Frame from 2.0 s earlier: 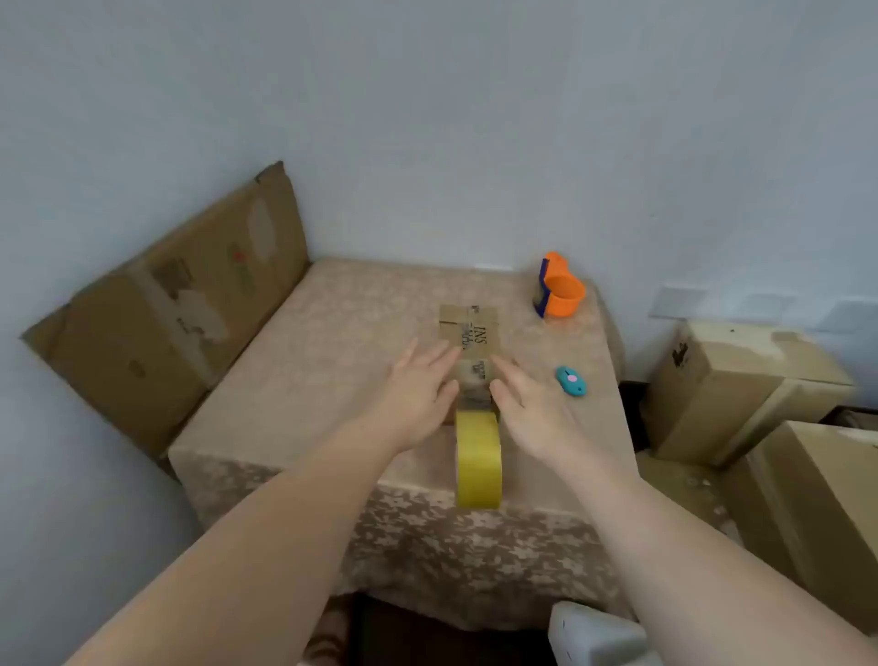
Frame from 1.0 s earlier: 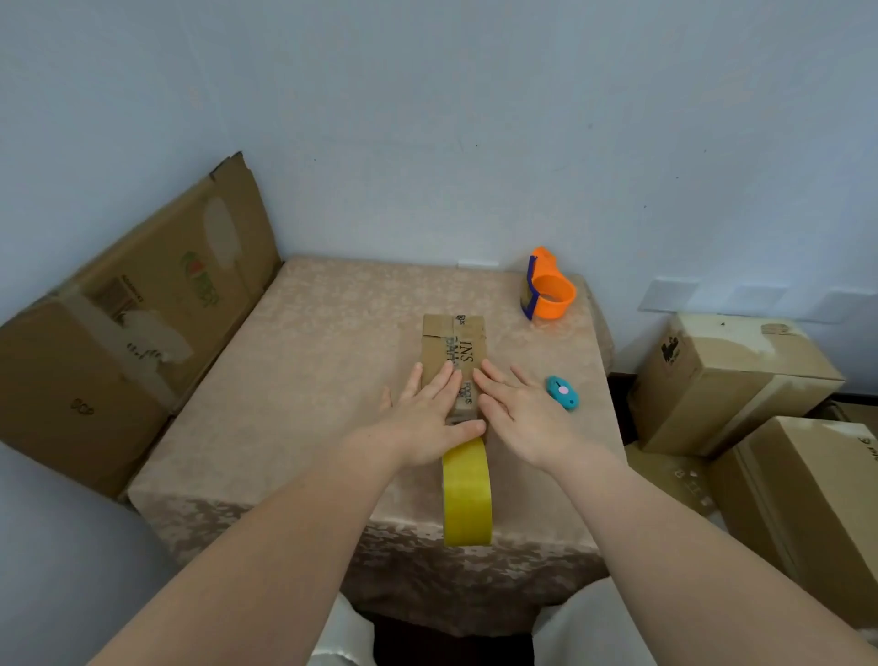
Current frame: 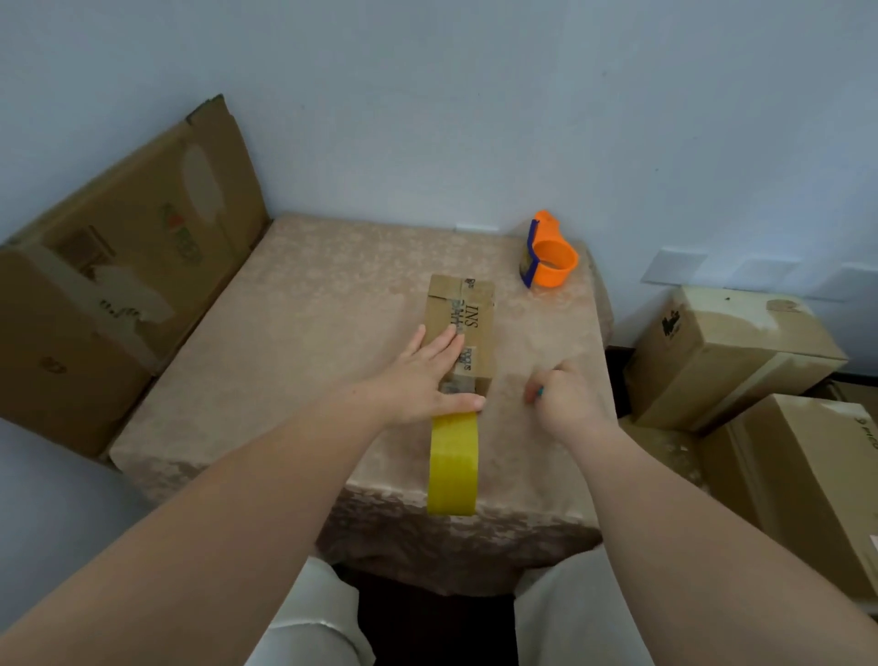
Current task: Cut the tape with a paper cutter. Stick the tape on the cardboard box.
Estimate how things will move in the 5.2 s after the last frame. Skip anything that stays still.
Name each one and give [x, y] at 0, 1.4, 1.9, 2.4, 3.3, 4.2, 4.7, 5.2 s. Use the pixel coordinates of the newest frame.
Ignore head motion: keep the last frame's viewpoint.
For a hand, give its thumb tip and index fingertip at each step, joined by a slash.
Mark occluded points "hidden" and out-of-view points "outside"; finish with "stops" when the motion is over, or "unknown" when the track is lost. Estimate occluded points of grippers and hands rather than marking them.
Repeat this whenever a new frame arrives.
small teal paper cutter: [539, 391] [470, 384] [451, 384] [445, 387] [451, 389] [503, 392] [517, 423] [517, 424]
left hand: [486, 401]/[462, 331] [462, 427]/[446, 358] [462, 429]/[447, 350] [462, 427]/[453, 354] [464, 431]/[452, 356] [466, 434]/[445, 355] [462, 428]/[464, 401] [452, 427]/[443, 410]
right hand: [541, 398]/[522, 399] [462, 390]/[471, 385] [441, 385]/[430, 362] [439, 387]/[421, 364] [446, 391]/[431, 365] [505, 393]/[512, 388] [514, 391]/[505, 372] [503, 405]/[507, 427]

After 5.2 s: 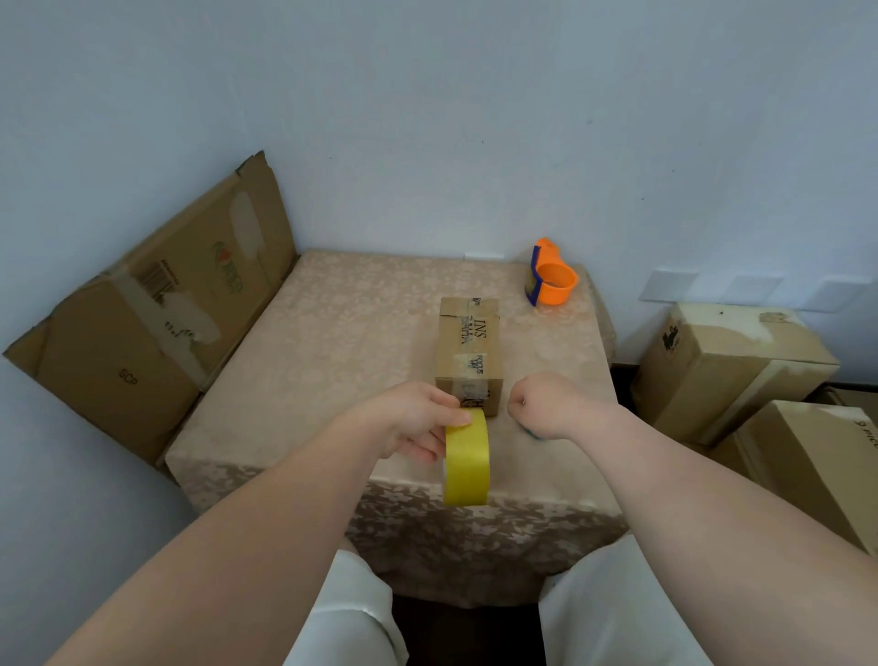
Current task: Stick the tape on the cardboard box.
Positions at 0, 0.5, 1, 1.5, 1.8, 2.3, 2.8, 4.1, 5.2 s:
yellow tape roll: [466, 457] [327, 387] [325, 401] [334, 403] stops
left hand: [473, 419]/[464, 409] [360, 385]/[379, 370] [391, 374]/[389, 366] [478, 368]/[475, 345] [480, 371]/[471, 349] [477, 383]/[469, 351] [474, 387]/[470, 352] [457, 409]/[471, 351] [461, 412]/[472, 348]
right hand: [517, 404]/[521, 423] [503, 369]/[503, 370] [491, 365]/[483, 354] [479, 365]/[477, 355] [476, 368]/[477, 356] [473, 382]/[478, 359] [475, 393]/[478, 360] [465, 426]/[486, 388] [460, 388]/[481, 370]

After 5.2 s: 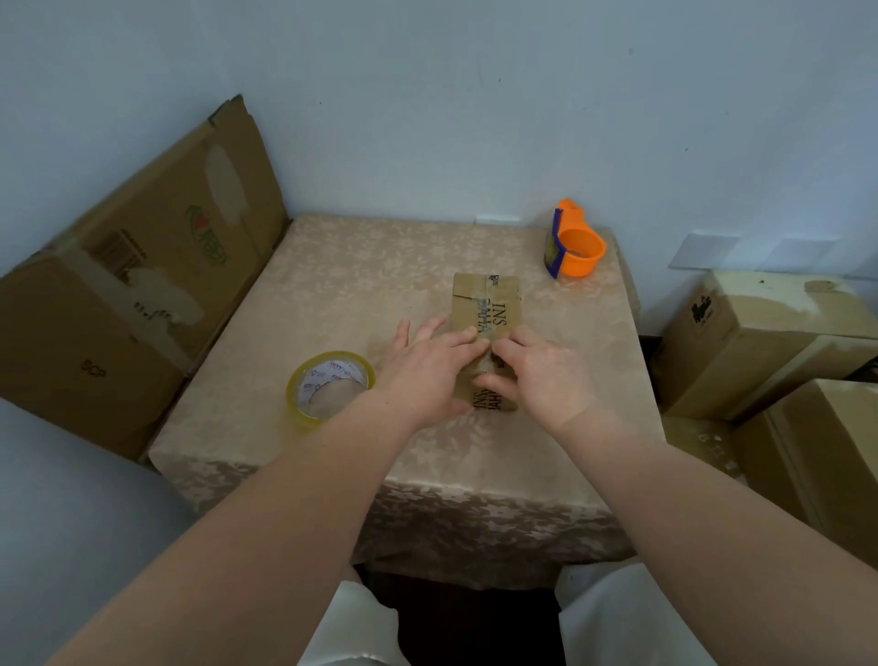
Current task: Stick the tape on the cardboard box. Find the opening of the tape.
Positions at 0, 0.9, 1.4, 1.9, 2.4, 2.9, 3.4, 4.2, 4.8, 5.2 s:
small printed cardboard box: [486, 341] [486, 341] [486, 341] [486, 341] [486, 341] [486, 341] [483, 330] [464, 267] [466, 257] [466, 257]
left hand: [477, 404]/[489, 330] [489, 374]/[488, 329] [508, 378]/[490, 334] [479, 373]/[494, 332] [480, 369]/[480, 339] [475, 363]/[486, 314] [482, 361]/[482, 319] [455, 287]/[451, 265] [441, 298]/[426, 251] [394, 393]/[354, 351]
right hand: [476, 377]/[500, 355] [501, 392]/[497, 343] [500, 405]/[496, 339] [502, 394]/[504, 345] [508, 387]/[511, 354] [509, 373]/[509, 335] [505, 391]/[516, 347] [475, 302]/[484, 257] [472, 304]/[493, 253] [474, 379]/[474, 343]

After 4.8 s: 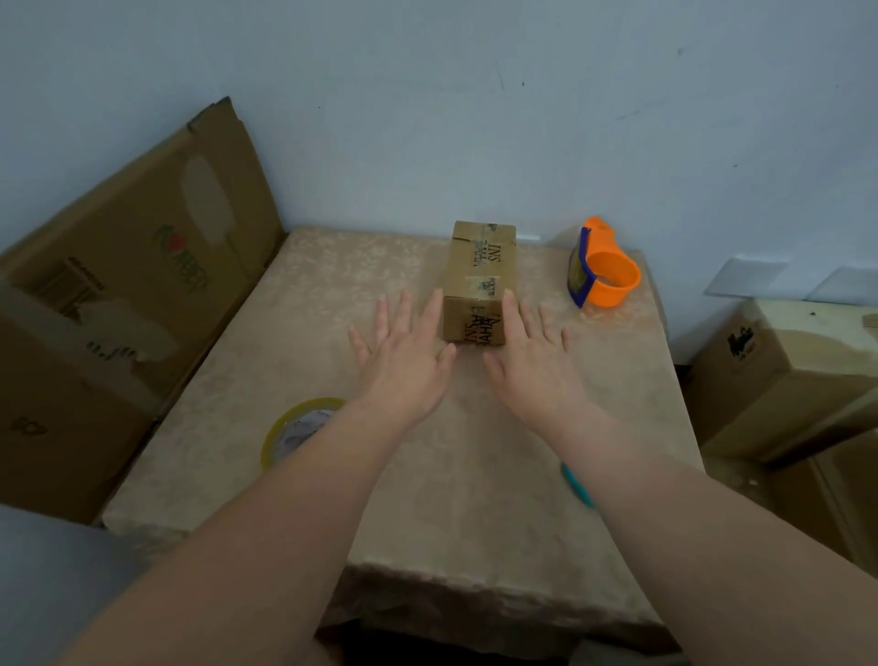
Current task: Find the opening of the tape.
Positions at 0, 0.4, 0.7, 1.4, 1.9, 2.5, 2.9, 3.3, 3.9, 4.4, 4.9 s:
yellow tape roll: [313, 445] [323, 439] [324, 441] [458, 477] [484, 561] [483, 584] [477, 567] [504, 602] [490, 568] [475, 547] [487, 564]
left hand: [451, 340]/[434, 283] [392, 454]/[346, 401] [370, 465]/[351, 452] [456, 444]/[479, 472] [476, 540]/[487, 537] [462, 559]/[477, 567] [432, 523]/[454, 563] outside/[521, 511] [477, 553]/[466, 518] [423, 516]/[483, 543] [473, 542]/[491, 543]
right hand: [487, 346]/[513, 286] [488, 438]/[488, 392] [499, 469]/[501, 423] [486, 439]/[464, 458] [485, 540]/[487, 565] [482, 591]/[471, 589] [482, 599]/[470, 559] [482, 552]/[486, 545] [492, 545]/[475, 520] [492, 561]/[469, 527] [486, 579]/[465, 555]

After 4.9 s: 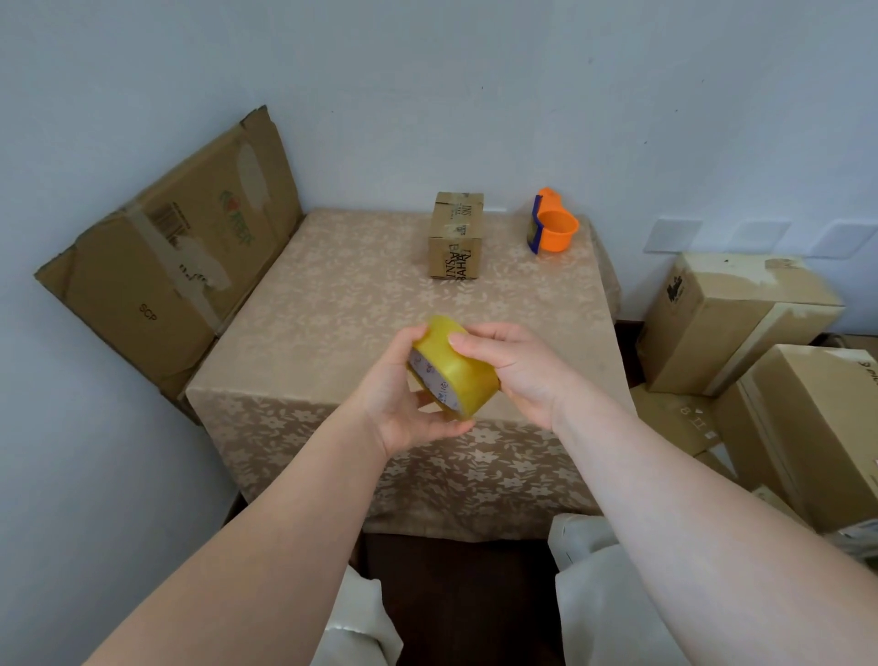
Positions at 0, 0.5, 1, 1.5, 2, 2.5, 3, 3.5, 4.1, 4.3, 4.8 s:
yellow tape roll: [453, 367] [444, 368] [473, 372] [461, 367] [468, 359] [469, 350] [462, 343] [467, 319] [480, 313] stops
left hand: [439, 328]/[455, 352] [407, 327]/[460, 365] [459, 345]/[457, 345] [455, 352]/[462, 343] [486, 362]/[474, 307] [495, 371]/[482, 303] [488, 363]/[471, 284] [484, 329]/[441, 286] [479, 341]/[482, 323] [477, 338]/[480, 314] [480, 343]/[483, 322]
right hand: [445, 339]/[436, 341] [441, 356]/[426, 349] [471, 337]/[471, 350] [467, 334]/[470, 353] [466, 319]/[460, 330] [485, 324]/[482, 335] [468, 308]/[456, 328] [472, 298]/[460, 292] [479, 308]/[463, 292] [482, 306]/[465, 291] [488, 324]/[473, 309]

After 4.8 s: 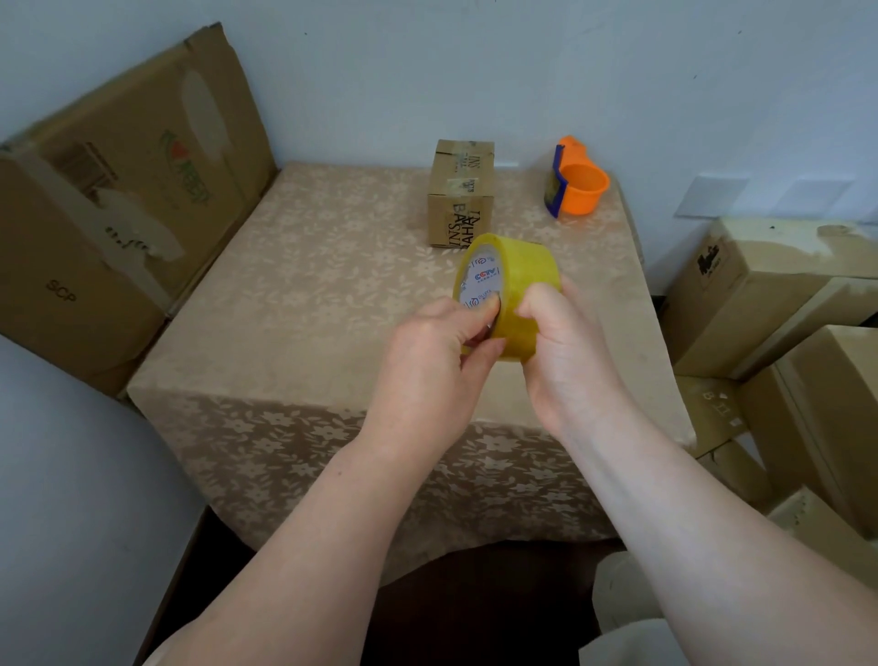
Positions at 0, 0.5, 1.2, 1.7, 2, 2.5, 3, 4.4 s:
yellow tape roll: [508, 297] [499, 294] [505, 294] [508, 295] [500, 293] [505, 297] [505, 306] [471, 343]
left hand: [504, 338]/[506, 307] [493, 328]/[500, 294] [500, 333]/[506, 298] [500, 331]/[508, 296] [461, 315]/[467, 241] [448, 302]/[456, 270] [455, 320]/[467, 298] [445, 299]/[446, 303]
right hand: [514, 310]/[491, 289] [494, 283]/[487, 273] [507, 295]/[491, 273] [512, 308]/[496, 292] [476, 317]/[481, 284] [467, 324]/[476, 294] [475, 334]/[496, 326] [456, 342]/[463, 301]

